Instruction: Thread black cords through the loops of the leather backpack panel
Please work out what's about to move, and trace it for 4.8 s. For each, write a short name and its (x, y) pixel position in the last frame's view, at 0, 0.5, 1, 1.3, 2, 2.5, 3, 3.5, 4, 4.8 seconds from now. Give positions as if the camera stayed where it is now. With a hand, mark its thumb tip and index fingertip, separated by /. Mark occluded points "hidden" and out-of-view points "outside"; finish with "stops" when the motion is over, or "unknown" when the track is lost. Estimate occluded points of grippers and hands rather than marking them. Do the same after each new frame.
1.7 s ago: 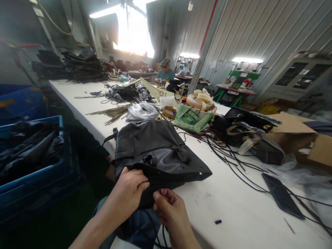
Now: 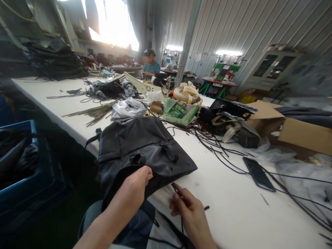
black cord: (182, 228) (178, 221) (178, 219) (177, 218) (177, 219) (175, 224) (160, 202) (156, 207) (155, 208) (188, 159)
left hand: (147, 177)/(151, 184) (156, 176)/(162, 181) (164, 173)/(170, 172) (164, 176)/(172, 175) (168, 176)/(171, 180) (181, 179)/(182, 179) (164, 164)/(170, 160) (165, 163)/(172, 170) (163, 165)/(167, 160) (143, 191)/(144, 157)
right hand: (172, 192)/(168, 187) (170, 180)/(168, 185) (169, 180)/(168, 179) (167, 183)/(166, 181) (167, 181)/(168, 180) (173, 187)/(165, 184) (164, 182)/(159, 189) (159, 182)/(153, 181) (159, 178)/(151, 180) unknown

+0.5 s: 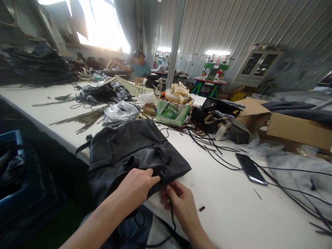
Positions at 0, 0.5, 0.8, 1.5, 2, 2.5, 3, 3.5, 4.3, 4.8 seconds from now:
black cord: (173, 225) (173, 223) (172, 222) (172, 223) (168, 230) (151, 208) (147, 214) (147, 215) (168, 165) hidden
left hand: (149, 180)/(156, 184) (157, 177)/(164, 174) (158, 179)/(166, 178) (161, 179)/(165, 183) (172, 182)/(174, 182) (154, 168)/(162, 163) (155, 167)/(163, 174) (153, 169)/(158, 164) (134, 198)/(134, 163) (126, 200)/(126, 196)
right hand: (164, 183)/(163, 188) (163, 183)/(162, 182) (161, 186)/(161, 184) (161, 184)/(162, 183) (166, 191)/(157, 189) (156, 187)/(151, 194) (151, 187)/(144, 186) (150, 183)/(142, 186) unknown

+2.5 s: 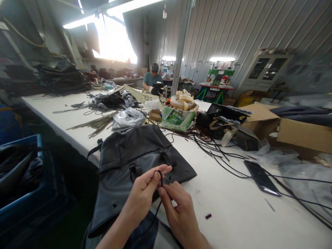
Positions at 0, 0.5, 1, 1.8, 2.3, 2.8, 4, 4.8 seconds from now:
black cord: (157, 210) (154, 215) (153, 216) (172, 165) (165, 176) hidden hidden outside
left hand: (160, 171)/(167, 167) (160, 170)/(168, 177) (159, 172)/(164, 167) (141, 199)/(141, 166) (133, 201)/(133, 198) unknown
right hand: (162, 190)/(157, 197) (157, 189)/(150, 188) (156, 186)/(149, 188) (248, 40)/(225, 65) unknown

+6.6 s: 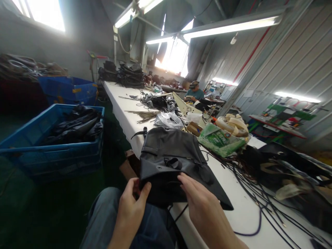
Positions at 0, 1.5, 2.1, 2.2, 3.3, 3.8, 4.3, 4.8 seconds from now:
black cord: (244, 234) (239, 227) (238, 227) (238, 227) hidden hidden (253, 226) (245, 228)
left hand: (150, 182)/(145, 183) (150, 187)/(143, 178) (140, 182)/(140, 175) (141, 180)/(139, 175) unknown
right hand: (188, 188)/(175, 177) (154, 181)/(151, 182) (149, 181)/(146, 184) (148, 181)/(145, 184) (158, 176)/(150, 175) (156, 177)/(152, 179) (159, 176)/(153, 172) (159, 180)/(153, 173)

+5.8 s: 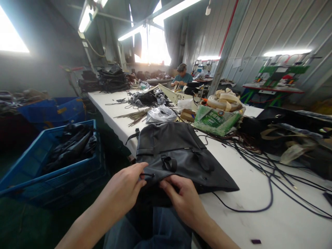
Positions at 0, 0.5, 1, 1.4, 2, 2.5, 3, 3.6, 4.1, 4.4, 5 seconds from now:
black leather backpack panel: (175, 158) (173, 160) (173, 160) (174, 161) (175, 160) (177, 159) (176, 158) (181, 164) (196, 175) (182, 158) (182, 158)
black cord: (248, 211) (203, 192) (223, 203) (206, 204) (245, 209) (249, 211) (248, 210) (184, 172) (287, 215) (305, 223) (230, 211)
left hand: (141, 180)/(147, 165) (130, 180)/(129, 160) (151, 189)/(158, 179) (173, 188)/(169, 189) (175, 181)/(176, 188) (175, 179)/(178, 185) (176, 178)/(182, 179) (184, 136)/(182, 140) (234, 149)/(235, 156) (267, 177)/(292, 194) unknown
right hand: (161, 182)/(158, 189) (256, 186)/(247, 180) (244, 187)/(242, 178) (244, 197)/(237, 196) (186, 194)/(186, 206) (181, 188)/(180, 196) (180, 184)/(177, 193) (182, 194)/(179, 197) (193, 194)/(190, 189) (198, 190)/(193, 194) (273, 193)/(287, 209)

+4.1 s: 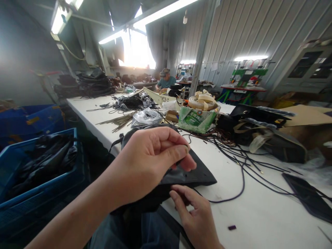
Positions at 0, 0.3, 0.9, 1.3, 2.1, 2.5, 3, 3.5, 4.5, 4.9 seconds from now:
black leather backpack panel: (174, 174) (160, 159) (160, 159) (160, 159) (160, 159) (158, 153) (152, 165) (153, 165) (156, 162) (157, 161)
black cord: (226, 200) (244, 204) (212, 203) (211, 188) (197, 209) (195, 211) (138, 178) stops
left hand: (192, 147)/(192, 153) (221, 168)/(235, 180) unknown
right hand: (173, 193)/(170, 188) (175, 189)/(172, 194) (245, 181)/(256, 192) (241, 167)/(243, 172) (212, 189)/(211, 178) (208, 165)/(205, 169) (197, 151)/(209, 164) (203, 157)/(200, 160) (206, 159)/(200, 158) (206, 160)/(200, 157)

